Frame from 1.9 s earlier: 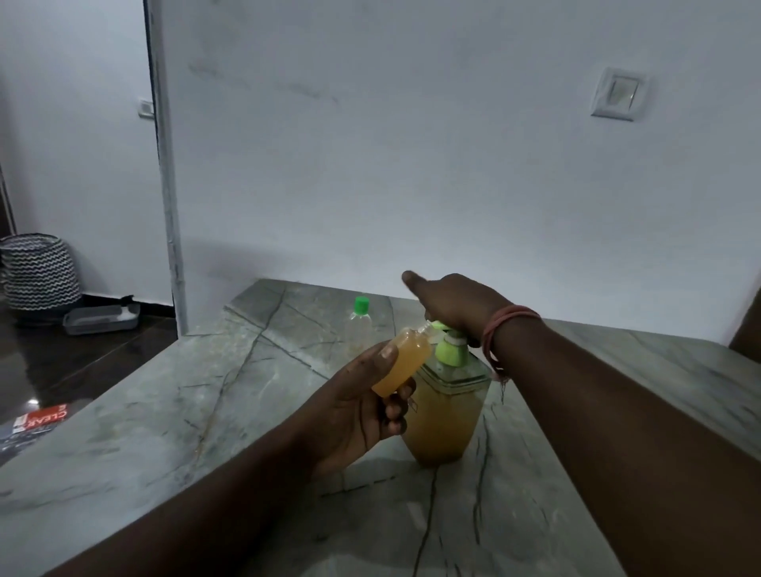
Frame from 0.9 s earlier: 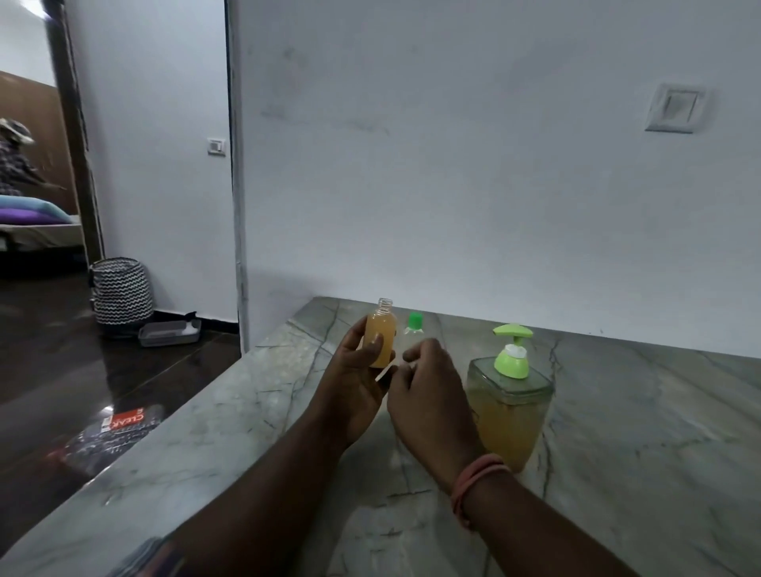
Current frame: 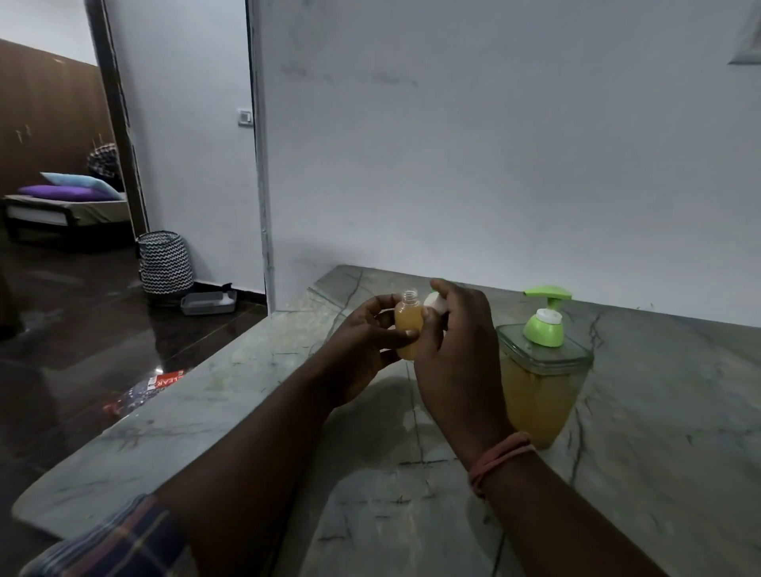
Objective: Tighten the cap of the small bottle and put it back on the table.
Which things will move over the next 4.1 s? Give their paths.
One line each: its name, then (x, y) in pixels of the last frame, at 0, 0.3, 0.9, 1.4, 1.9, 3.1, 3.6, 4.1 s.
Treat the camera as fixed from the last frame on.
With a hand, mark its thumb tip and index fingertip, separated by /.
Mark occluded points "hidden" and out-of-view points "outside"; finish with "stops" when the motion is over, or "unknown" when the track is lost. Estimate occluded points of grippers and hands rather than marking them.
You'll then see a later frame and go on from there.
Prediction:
small clear bottle of orange liquid: (409, 324) (419, 335) (423, 343) (420, 331) (420, 351) (412, 332) (419, 346) (418, 346)
left hand: (415, 338)/(413, 303) (423, 354)/(428, 316) (429, 358)/(436, 317) (425, 336)/(429, 305) (420, 362)/(432, 326) (415, 343)/(424, 311) (426, 345)/(450, 333) (431, 361)/(440, 331)
right hand: (433, 308)/(435, 278) (435, 298)/(444, 281) (439, 299)/(444, 268) (448, 298)/(445, 262) (439, 321)/(426, 284) (423, 315)/(450, 276) (436, 298)/(426, 295) (426, 295)/(431, 297)

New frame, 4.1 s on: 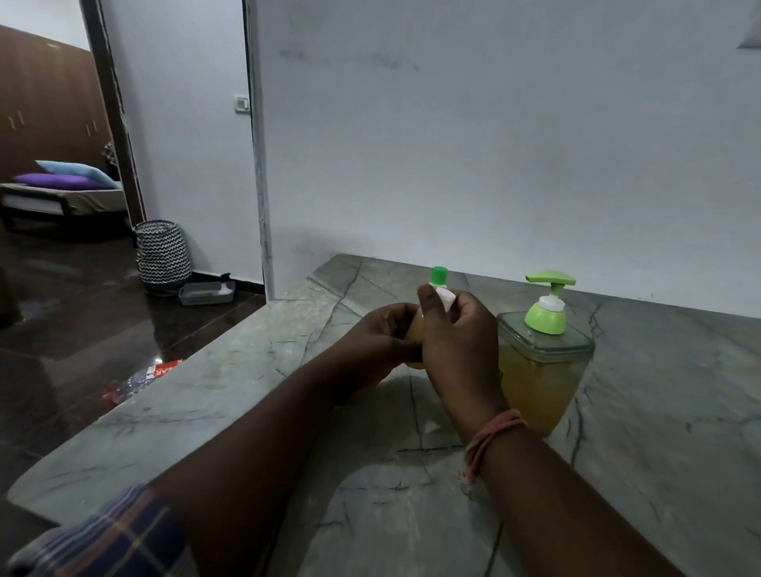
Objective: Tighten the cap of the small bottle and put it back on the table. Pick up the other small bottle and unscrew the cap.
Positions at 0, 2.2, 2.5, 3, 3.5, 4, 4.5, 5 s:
small clear bottle of orange liquid: (417, 334) (471, 310) stops
white bottle cap: (444, 297) hidden hidden (477, 284) stops
small clear oval bottle: hidden hidden (391, 288) (392, 311) (393, 339) (398, 343) (405, 343) (404, 336)
green bottle cap: (439, 275) hidden hidden (410, 303) (401, 319) (411, 324) (418, 323) (420, 316)
left hand: (430, 349)/(440, 319) (394, 318)/(402, 300) (399, 317)/(372, 284) (406, 341)/(401, 355) (413, 357)/(415, 360) (419, 358)/(420, 342) (426, 355)/(422, 339) (427, 352)/(427, 332)
right hand: (426, 282)/(431, 284) (434, 270)/(434, 279) (385, 265)/(395, 266) (387, 289)/(400, 309) (415, 329)/(386, 302) (424, 320)/(413, 307) (425, 321)/(411, 285) (419, 318)/(423, 276)

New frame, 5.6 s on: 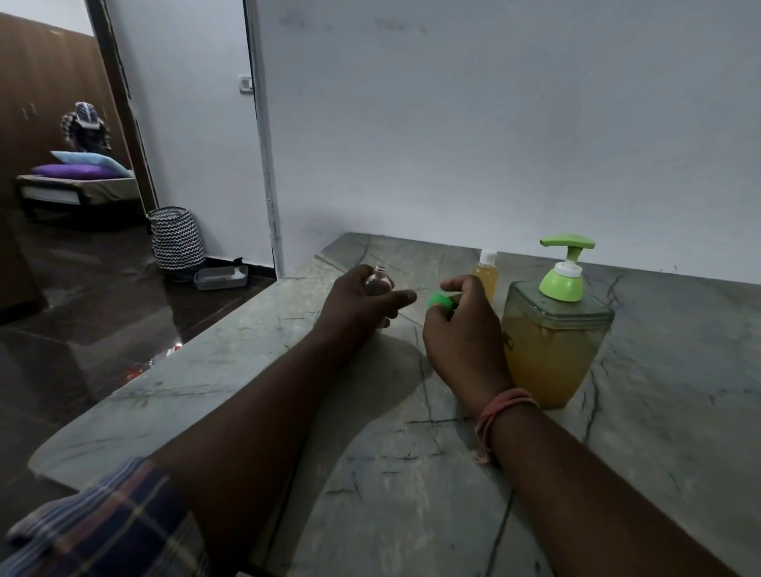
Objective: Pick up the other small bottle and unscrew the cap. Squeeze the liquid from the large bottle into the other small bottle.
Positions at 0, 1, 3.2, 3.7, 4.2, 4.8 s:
small clear oval bottle: (378, 289) (415, 281) (469, 277) stops
green bottle cap: (440, 303) (428, 327) hidden hidden hidden hidden
left hand: (416, 296)/(392, 288) (432, 292)/(418, 258) (462, 265)/(490, 263) (461, 267)/(487, 271) (445, 263)/(492, 266) (449, 251)/(492, 250)
right hand: (438, 302)/(444, 276) (456, 205)/(451, 202) unknown

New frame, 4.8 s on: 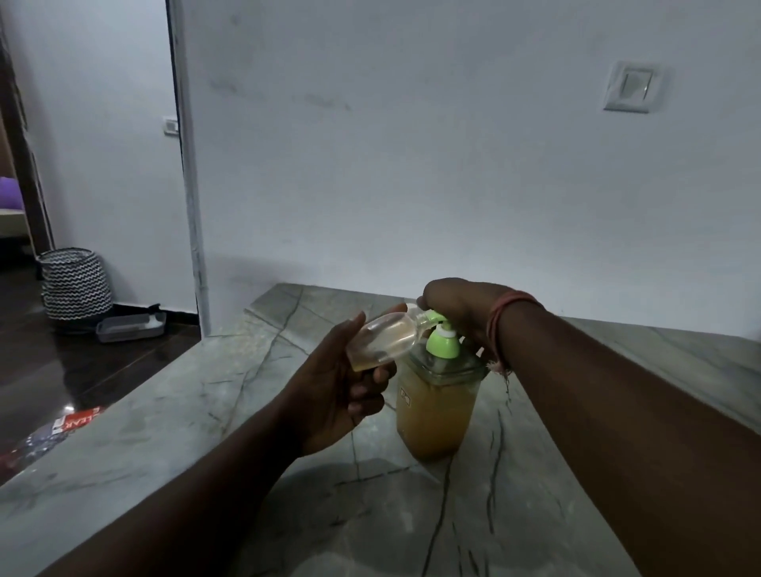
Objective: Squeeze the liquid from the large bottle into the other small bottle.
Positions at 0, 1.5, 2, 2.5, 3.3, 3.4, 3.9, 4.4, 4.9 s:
left hand: (369, 320)/(406, 315) (369, 329)/(404, 333) stops
right hand: (431, 305)/(435, 318) (422, 290)/(431, 309) (424, 288)/(432, 308) (425, 286)/(431, 303) (436, 305)/(427, 319) (433, 300)/(427, 314) (429, 301)/(432, 318) (434, 299)/(437, 318) (425, 301)/(429, 317)

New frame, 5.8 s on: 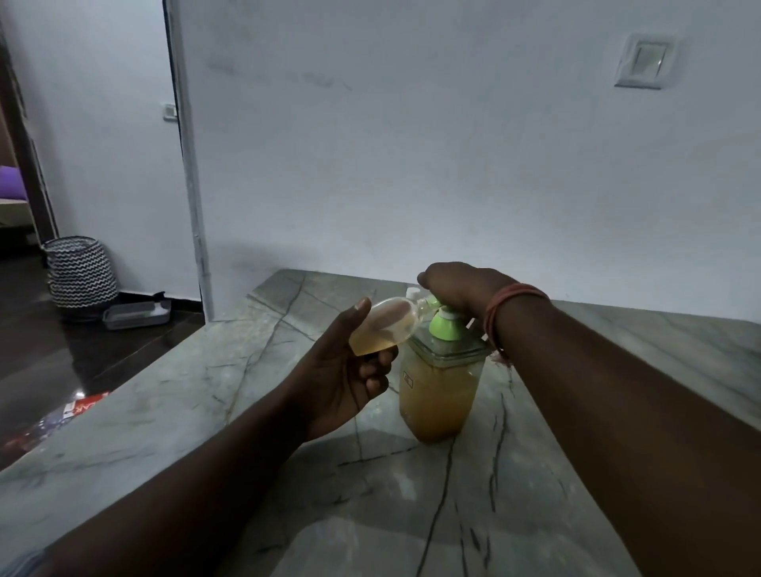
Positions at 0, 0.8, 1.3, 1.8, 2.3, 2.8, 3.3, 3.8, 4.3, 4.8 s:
right hand: (437, 285)/(432, 300) (434, 276)/(438, 294) (432, 276)/(443, 300) (428, 273)/(437, 293) (426, 278)/(425, 292) (425, 279)/(427, 294) (428, 285)/(434, 306) (428, 284)/(449, 306) (433, 282)/(453, 304) (424, 297)/(452, 319)

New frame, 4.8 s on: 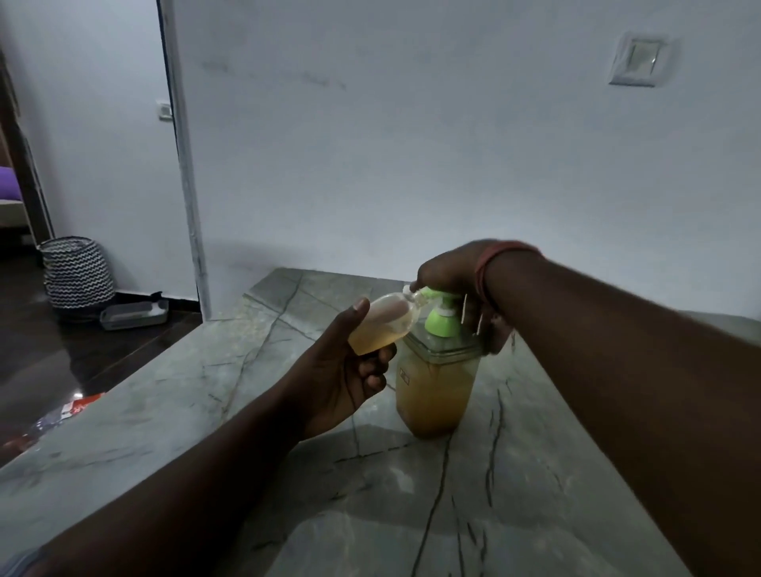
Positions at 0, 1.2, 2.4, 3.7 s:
right hand: (420, 294)/(448, 315) (427, 282)/(426, 301) (432, 282)/(422, 300) (432, 271)/(441, 292)

